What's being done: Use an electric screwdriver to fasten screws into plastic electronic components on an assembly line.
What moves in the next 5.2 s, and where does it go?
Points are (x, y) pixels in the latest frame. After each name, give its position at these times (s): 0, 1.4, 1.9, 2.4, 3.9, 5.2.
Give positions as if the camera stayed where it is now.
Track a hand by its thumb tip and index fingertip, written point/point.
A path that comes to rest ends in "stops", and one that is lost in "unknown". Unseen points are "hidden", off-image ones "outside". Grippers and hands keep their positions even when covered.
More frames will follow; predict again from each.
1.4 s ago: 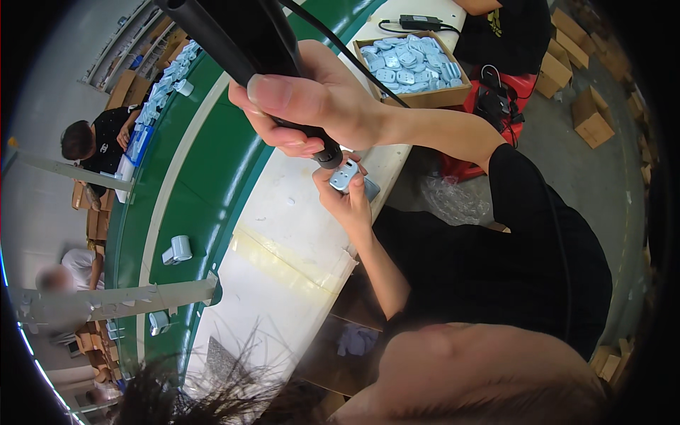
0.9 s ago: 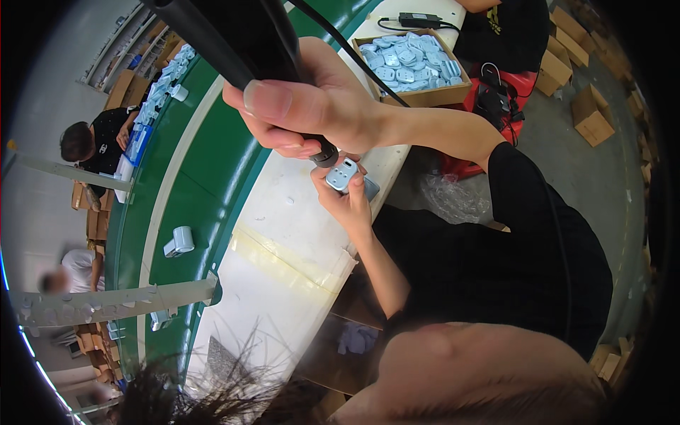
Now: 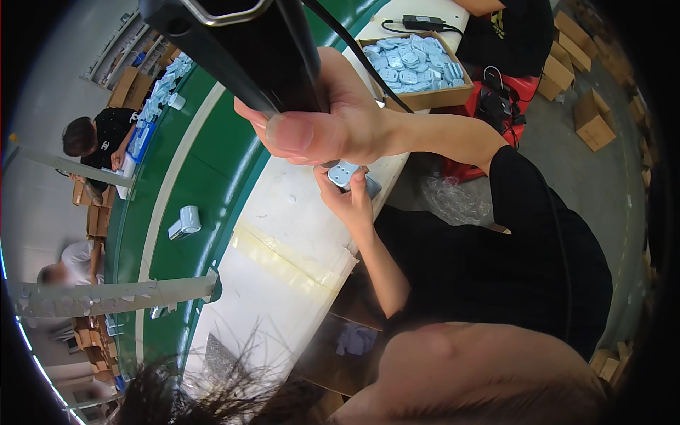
black electric screwdriver: (260, 64) (268, 71) (307, 26) (346, 45) (257, 71) (350, 63)
left hand: (360, 168)/(337, 155) (358, 173)/(338, 155) (363, 174)/(336, 152) (358, 184)/(335, 162) (356, 178)/(332, 162) (358, 179)/(339, 160)
right hand: (259, 157)/(275, 142) (248, 107)/(273, 127) (299, 5)/(284, 27) (332, 50)/(325, 66) (232, 111)/(272, 130) (335, 45)/(333, 68)

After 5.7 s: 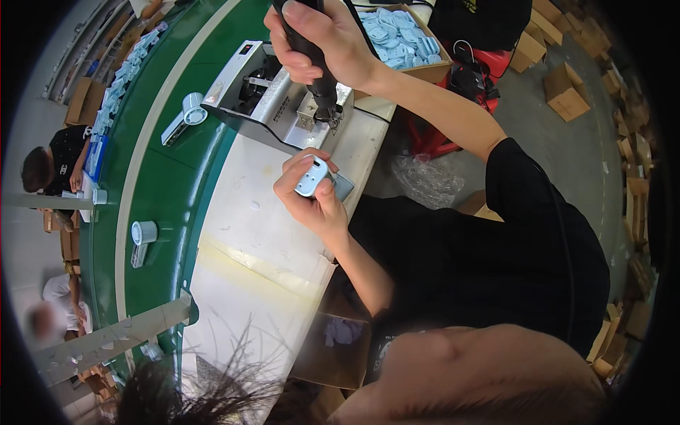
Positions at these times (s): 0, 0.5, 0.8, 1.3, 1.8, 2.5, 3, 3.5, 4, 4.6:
black electric screwdriver: (306, 37) (307, 36) (307, 40) (182, 97) (167, 67) (389, 99) (369, 141) (367, 111) (398, 51) (353, 46)
light blue handheld fan: (320, 180) (322, 179) (316, 182) (321, 194) (327, 198) (187, 66) (207, 68) stops
light blue handheld fan: (186, 117) (186, 117) (186, 117) (186, 117) (186, 117) (186, 117) (207, 34) (218, 262) (237, 259) (237, 259)
light blue handheld fan: (142, 240) (142, 240) (142, 240) (142, 240) (142, 240) (142, 240) (142, 240) (142, 240) (156, 151) (113, 188)
left hand: (330, 185)/(304, 161) (330, 183)/(304, 159) (328, 180)/(302, 157) (333, 180)/(304, 161) (333, 172)/(306, 158) (199, 111)/(189, 106) (203, 85)/(188, 78) (243, 296)/(220, 293) (152, 187)/(139, 174) (121, 224)/(116, 223)
right hand: (279, 4)/(293, 44) (280, 40)/(296, 68) outside/(250, 30) (119, 158)/(217, 172) (148, 177)/(218, 167) (351, 127)/(356, 108) (336, 166)/(345, 132) (335, 139)/(342, 115) (382, 71)/(392, 65) (391, 54)/(379, 38)

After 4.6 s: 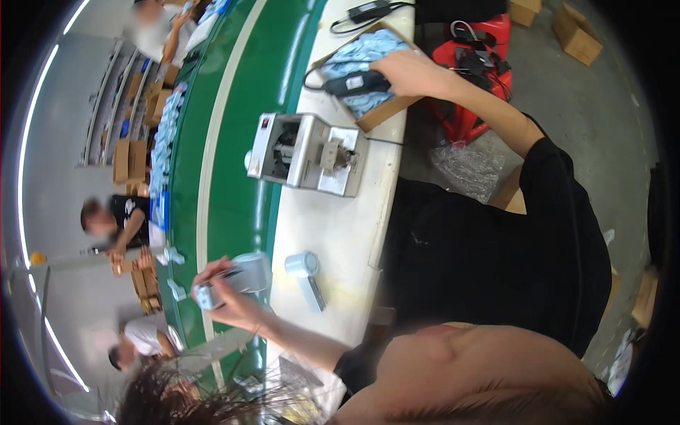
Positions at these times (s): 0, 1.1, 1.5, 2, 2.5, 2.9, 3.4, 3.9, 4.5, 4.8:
black electric screwdriver: (358, 84) (304, 124) (290, 109) (270, 192) (216, 226) (217, 231) (301, 142) (317, 126) (246, 232) (229, 245)
light blue handheld fan: (234, 278) (346, 224) (347, 218) (345, 220) (345, 212) (346, 217) (342, 215) (341, 221) (352, 213) (343, 216)
light blue plastic end cap: hidden (334, 222) (334, 217) (334, 217) (337, 207) (338, 211) (335, 209) (333, 215) (348, 207) (339, 210)
left hand: (215, 270)/(209, 268) (347, 220)/(329, 203) (348, 223)/(331, 200) (344, 219)/(329, 203) (348, 207)/(331, 195) (351, 211)/(331, 197) (349, 213)/(331, 194) (347, 218)/(331, 200) (354, 209)/(334, 193) (350, 205)/(330, 192)
right hand: (393, 82)/(379, 69) (316, 182)/(323, 167) (287, 134)/(292, 137) (228, 173)/(255, 194) (226, 274)/(258, 245) (222, 272)/(254, 244) (277, 122)/(277, 138) (301, 128)/(323, 145) (229, 265)/(269, 242) (198, 250)/(227, 243)

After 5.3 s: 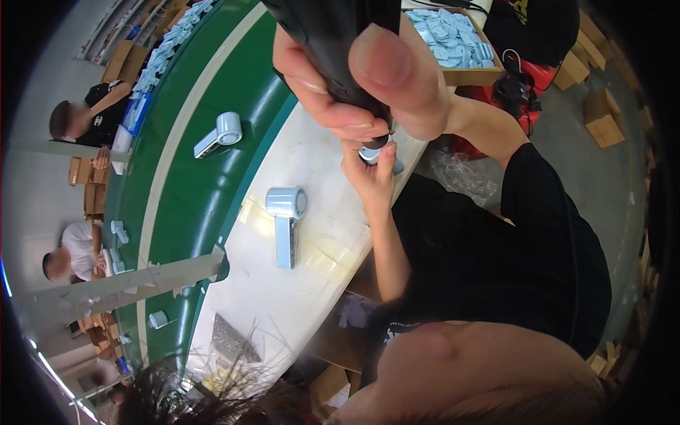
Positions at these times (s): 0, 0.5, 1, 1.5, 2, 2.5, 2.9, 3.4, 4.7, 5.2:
black electric screwdriver: (335, 48) (465, 42) (356, 94) (349, 82) (421, 22) (413, 18) (380, 56) (390, 72) outside outside
light blue handheld fan: (378, 157) (296, 207) (214, 143) stops
light blue handheld fan: (220, 134) (220, 134) (220, 134) (183, 123) (330, 178) (359, 137) (358, 145) (369, 148) (369, 151) (381, 144)
light blue plastic end cap: (371, 152) (288, 215) hidden hidden hidden hidden hidden hidden hidden hidden
light blue plastic end cap: hidden hidden hidden hidden hidden hidden (373, 109) (385, 120) (365, 142) (377, 131)
left hand: (390, 140)/(358, 124) (312, 187)/(283, 183) (209, 144)/(196, 129) (174, 126)/(164, 119) (309, 180)/(277, 152) (383, 118)/(358, 112) (398, 134)/(355, 123) (410, 131)/(368, 121) (371, 151)/(356, 127) (396, 135)/(373, 118)
right hand: (303, 43)/(253, 59) (487, 94)/(421, 76) (364, 131)/(357, 101) (361, 119)/(360, 101) (436, 51)/(438, 34) (426, 40)/(427, 21) (373, 117)/(370, 96) (384, 126)/(388, 108) (368, 26)/(367, 23) (370, 18)/(360, 27)

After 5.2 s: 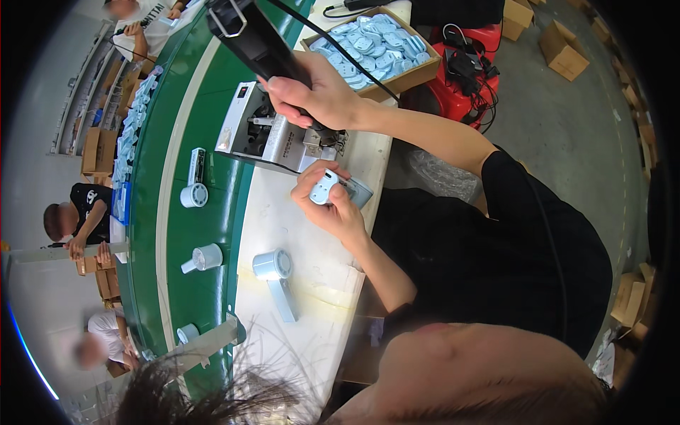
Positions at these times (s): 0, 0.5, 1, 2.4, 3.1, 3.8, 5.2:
black electric screwdriver: (266, 53) (299, 48) (173, 112) (273, 51) (208, 99) (203, 133) (266, 111)
light blue handheld fan: (337, 190) (340, 190) (338, 195) (342, 189) (337, 191) (342, 194) (337, 209)
light blue plastic end cap: (324, 187) (328, 187) (329, 188) (326, 189) (329, 187) (336, 186) (330, 204)
left hand: (340, 188)/(318, 172) (341, 195)/(318, 172) (341, 200)/(319, 174) (337, 194)/(320, 174) (340, 193)/(322, 173) (344, 190)/(327, 171) (331, 196)/(312, 185)
right hand: (269, 85)/(270, 91) (295, 69)/(291, 91) (165, 166)/(228, 174) (279, 89)/(277, 95) (176, 126)/(240, 155) (176, 174)/(237, 180) (288, 191)/(275, 199)

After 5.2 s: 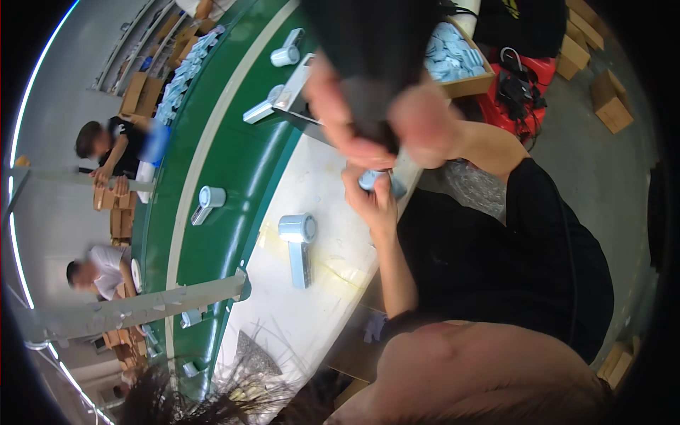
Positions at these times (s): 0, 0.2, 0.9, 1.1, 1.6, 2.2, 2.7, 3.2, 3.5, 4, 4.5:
black electric screwdriver: (367, 58) (437, 49) (404, 106) (385, 115) (378, 101) (366, 107) (400, 33) (378, 48) (381, 71) (359, 138) (351, 18)
light blue handheld fan: (379, 182) (328, 219) (289, 97) (289, 97) (289, 97) (289, 97) (289, 97) (289, 97) (289, 97) (289, 97) hidden
light blue handheld fan: (266, 105) (266, 105) (278, 87) (276, 85) (260, 250) (261, 236) stops
light blue handheld fan: (208, 203) (208, 203) (208, 203) (208, 203) (208, 203) (230, 156) (228, 194) (323, 175) (386, 166) (396, 172) (387, 170)
light blue plastic end cap: (372, 178) (328, 225) hidden hidden hidden hidden hidden hidden hidden hidden hidden
light blue plastic end cap: hidden hidden hidden hidden hidden hidden hidden hidden (418, 118) (396, 168) (362, 169)
left hand: (375, 170)/(359, 159) (355, 219)/(324, 205) (272, 100)/(265, 90) (262, 104)/(256, 99) (265, 271)/(247, 268) (215, 189)/(207, 183) (189, 211)/(183, 216) (302, 153)/(274, 149) (403, 161)/(378, 143) (416, 171)/(393, 149) (378, 183)/(357, 159)
right hand: (378, 109)/(347, 133) (465, 90)/(401, 87) (399, 147)/(393, 140) (387, 148)/(389, 142) (378, 145)/(370, 123) (368, 145)/(364, 115) (415, 60)/(419, 43) (405, 65)/(403, 53) (423, 118)/(410, 95) (407, 175)/(382, 138) (346, 39)/(341, 55)

